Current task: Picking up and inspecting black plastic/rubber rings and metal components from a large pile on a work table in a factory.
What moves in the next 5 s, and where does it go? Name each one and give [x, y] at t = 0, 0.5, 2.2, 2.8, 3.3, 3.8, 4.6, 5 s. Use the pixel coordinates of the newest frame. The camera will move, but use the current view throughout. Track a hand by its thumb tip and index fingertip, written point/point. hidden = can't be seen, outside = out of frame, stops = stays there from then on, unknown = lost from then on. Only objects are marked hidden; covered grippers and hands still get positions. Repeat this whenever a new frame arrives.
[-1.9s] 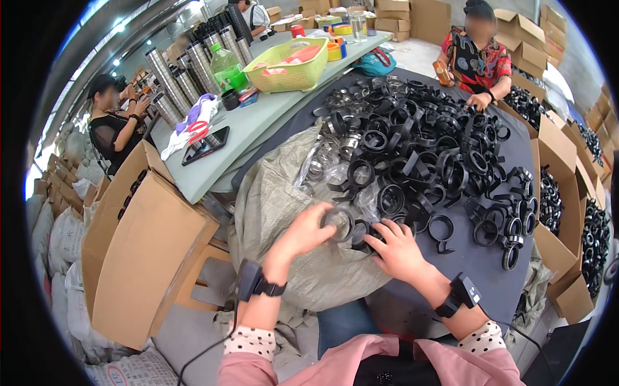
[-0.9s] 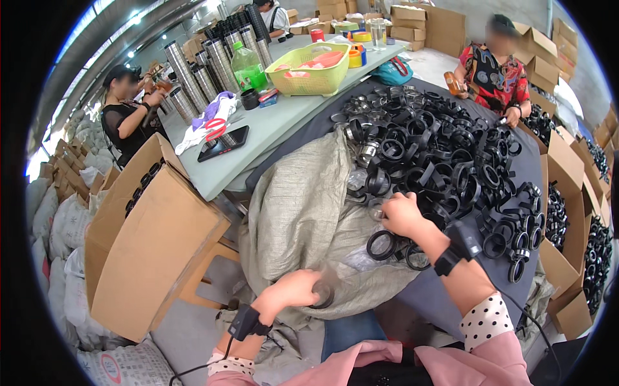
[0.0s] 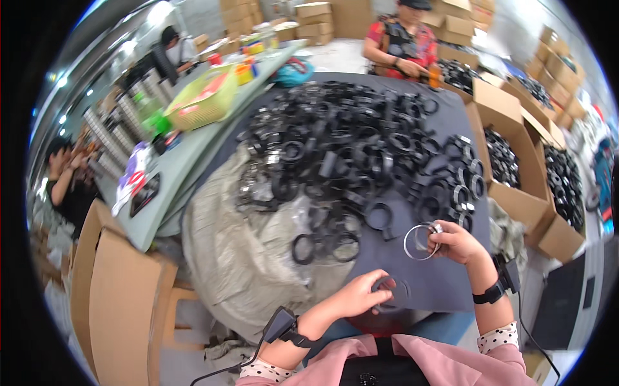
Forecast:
black plastic ring with handle: [389, 291] [406, 264] [422, 281] [420, 262] [419, 264] [414, 265] [411, 268] [458, 253]
silver metal ring: [426, 237] [441, 238] [457, 267] [465, 272] [453, 263] [420, 263] [417, 267] [463, 254]
silver metal ring: [426, 237] [437, 239] [385, 244] stops
left hand: [389, 295]/[392, 282] [401, 286]/[399, 247] [409, 291]/[410, 273] [408, 273]/[404, 260] [407, 274]/[405, 261] [407, 275]/[405, 263] [407, 278]/[406, 264] [411, 268]/[413, 249]
right hand: [432, 235]/[429, 231] [447, 249]/[442, 237] [468, 281]/[464, 275] [449, 288]/[465, 257] [450, 271]/[457, 241] [413, 275]/[422, 244] [408, 278]/[418, 247] [452, 261]/[465, 238]

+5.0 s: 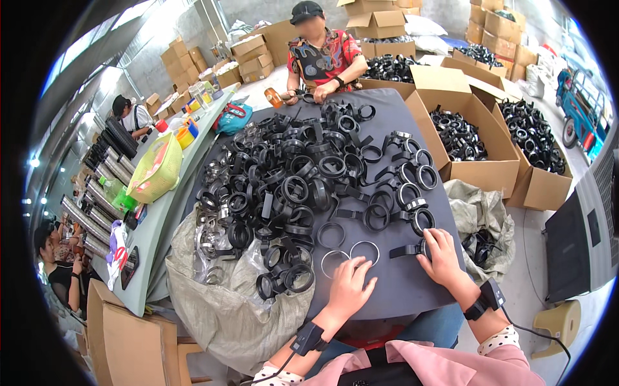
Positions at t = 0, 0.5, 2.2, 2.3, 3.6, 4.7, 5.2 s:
black plastic ring with handle: [420, 250] hidden [406, 236] stops
black plastic ring with handle: [376, 217] [373, 216] [382, 279] [382, 278] [383, 279] [380, 277] [376, 284]
silver metal ring: [426, 250] hidden [410, 236] stops
silver metal ring: [365, 254] [365, 254] [427, 268] [429, 269] [423, 284] [388, 275] [380, 281]
left hand: [372, 280]/[367, 261] [331, 259]/[327, 254] [369, 292]/[365, 274] [369, 292]/[365, 274] [374, 293]/[368, 276] [372, 292]/[367, 276] [373, 297]/[369, 285]
right hand: [417, 260]/[423, 233] [381, 227]/[385, 212] [415, 284]/[443, 249] [415, 287]/[448, 249] [421, 300]/[416, 271] [386, 289]/[384, 260] [381, 295]/[376, 266]

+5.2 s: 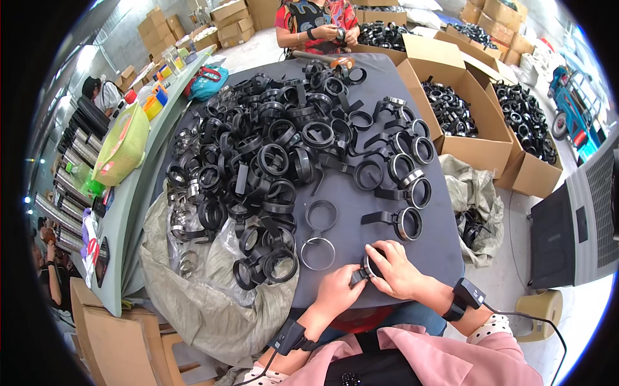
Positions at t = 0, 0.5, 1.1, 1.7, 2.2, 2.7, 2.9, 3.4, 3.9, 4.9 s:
black plastic ring with handle: [368, 268] [369, 270] [401, 225] [404, 222] stops
black plastic ring with handle: [321, 215] [321, 215] [321, 204] [299, 221] [315, 215] [358, 258] [360, 259] [363, 260] [361, 265] [360, 267]
silver metal ring: [372, 265] [375, 269] [406, 224] stops
silver metal ring: [317, 254] [317, 254] [317, 254] [324, 259] [380, 259] [408, 265] [406, 265] [400, 265] [367, 263] [365, 265]
left hand: [364, 281]/[358, 268] [365, 283]/[359, 265] [330, 228]/[312, 225] [318, 236]/[324, 220] [299, 234]/[286, 208] [348, 276]/[338, 249] [352, 277]/[339, 256] [354, 278]/[342, 265] [358, 281]/[345, 267] [357, 286]/[346, 267]
right hand: [373, 280]/[368, 248] [374, 283]/[373, 248] [391, 238]/[399, 208] [332, 261]/[325, 240] [389, 275]/[391, 269] [413, 263]/[414, 251] [406, 278]/[412, 248] [405, 275]/[400, 253] [366, 276]/[362, 242] [362, 281]/[359, 247]

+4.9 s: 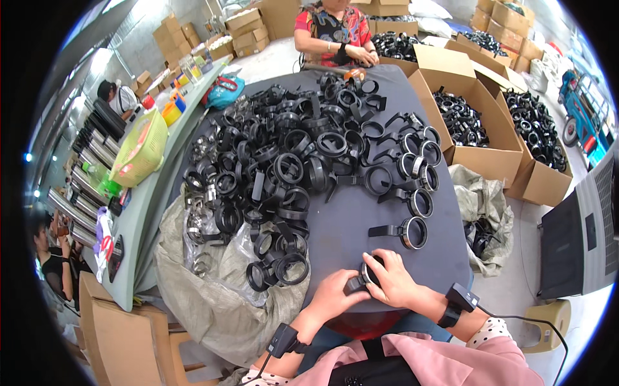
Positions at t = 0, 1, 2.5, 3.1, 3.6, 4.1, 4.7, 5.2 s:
black plastic ring with handle: [368, 274] [407, 252] hidden [409, 253] stops
silver metal ring: [373, 272] [412, 252] hidden [413, 253] stops
black plastic ring with handle: hidden [359, 199] [317, 304] [348, 287] [358, 283] [357, 285] [351, 285] [350, 284]
silver metal ring: hidden hidden [197, 259] [442, 254] [471, 251] [450, 283] [379, 295] [370, 298]
silver metal ring: hidden hidden [229, 253] [431, 251] stops
left hand: [365, 293]/[355, 273] [334, 220]/[325, 216] [358, 294]/[354, 282] [337, 292]/[334, 284] [328, 290]/[324, 283] [329, 290]/[326, 282] [330, 291]/[327, 280] [333, 291]/[331, 283]
right hand: [370, 288]/[368, 255] [400, 251]/[411, 216] [242, 262]/[242, 254] [443, 249]/[434, 247] [458, 247]/[452, 241] [440, 271]/[432, 260] [377, 305]/[388, 271] [383, 295]/[381, 278]

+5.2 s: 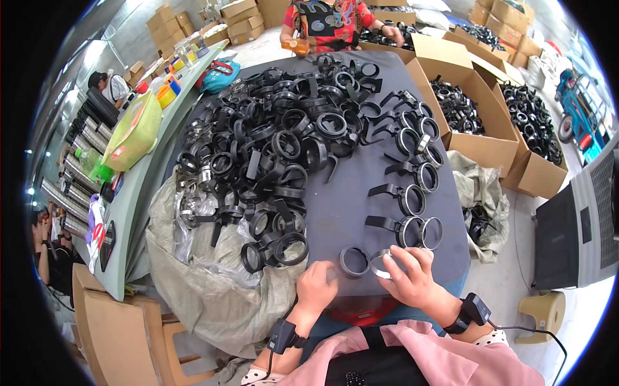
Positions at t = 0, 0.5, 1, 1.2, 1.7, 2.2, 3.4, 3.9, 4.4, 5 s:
black plastic ring with handle: [411, 201] [411, 201] [411, 201] [411, 201] [411, 201] [411, 201] [411, 201] [411, 201] [413, 148] hidden
black plastic ring with handle: [408, 233] [408, 233] [408, 233] [408, 233] [408, 233] [408, 233] [409, 200] [406, 193] [412, 184] [407, 136]
silver metal ring: [415, 201] [415, 201] [415, 201] [415, 201] [415, 201] [415, 201] [415, 201] [415, 201] [418, 148] hidden
silver metal ring: [412, 233] [412, 233] [412, 233] [412, 233] [412, 233] [412, 233] [413, 201] [409, 193] [415, 184] [412, 136]
black plastic ring with handle: [354, 261] [342, 258] [329, 258] [327, 254] [338, 258] [474, 210] [464, 117] [464, 117] [462, 136] [431, 100]
silver metal ring: [383, 264] [344, 256] [334, 256] [331, 251] [343, 256] [478, 212] [465, 118] [465, 118] [464, 136] [434, 101]
silver metal ring: [431, 233] [431, 233] [431, 233] [431, 233] [431, 233] [431, 233] [431, 233] [431, 233] [436, 190] [422, 135]
bunch of black rings with silver rims: [411, 123] [411, 123] [411, 123] [411, 123] [411, 123] [411, 123] [395, 112] [396, 100] [396, 100] [391, 95]
left hand: [332, 274]/[330, 265] [338, 274]/[336, 270] [340, 277]/[338, 271] [339, 277]/[337, 272] [335, 277]/[333, 272] [362, 275]/[352, 246] [422, 226]/[423, 185] [408, 213]/[406, 177] [410, 202]/[397, 186] [413, 150]/[401, 134]
right hand: [384, 276]/[383, 257] [347, 266]/[358, 237] [355, 282]/[347, 249] [354, 281]/[346, 249] [346, 280]/[338, 246] [446, 224]/[463, 193] [399, 107]/[404, 102] [424, 133]/[424, 122] [427, 207]/[429, 193] [410, 152]/[411, 136]

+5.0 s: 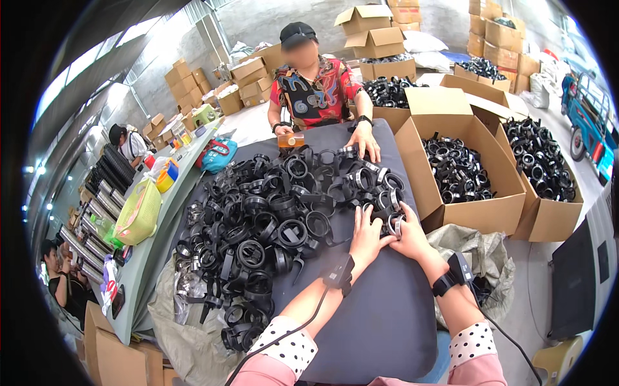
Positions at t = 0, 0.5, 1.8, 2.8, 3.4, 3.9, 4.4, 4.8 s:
silver metal ring: [399, 226] [395, 212] [361, 303] [339, 344] [323, 347] [320, 348] [374, 254] [344, 260]
black plastic ring with handle: hidden [312, 194] [329, 324] [322, 349] [314, 348] [313, 349] [368, 254] [340, 260]
left hand: [393, 238]/[380, 222] [333, 194]/[329, 188] [325, 339]/[313, 331] [313, 338]/[315, 340] [316, 340]/[319, 342] [319, 338]/[318, 340] [238, 326]/[230, 321] [197, 287]/[193, 281]
right hand: [391, 241]/[393, 223] [382, 225]/[390, 210] [360, 304]/[365, 281] [353, 349]/[343, 321] [338, 359]/[328, 330] [335, 355]/[328, 327] [379, 259]/[383, 233] [278, 336]/[261, 318]

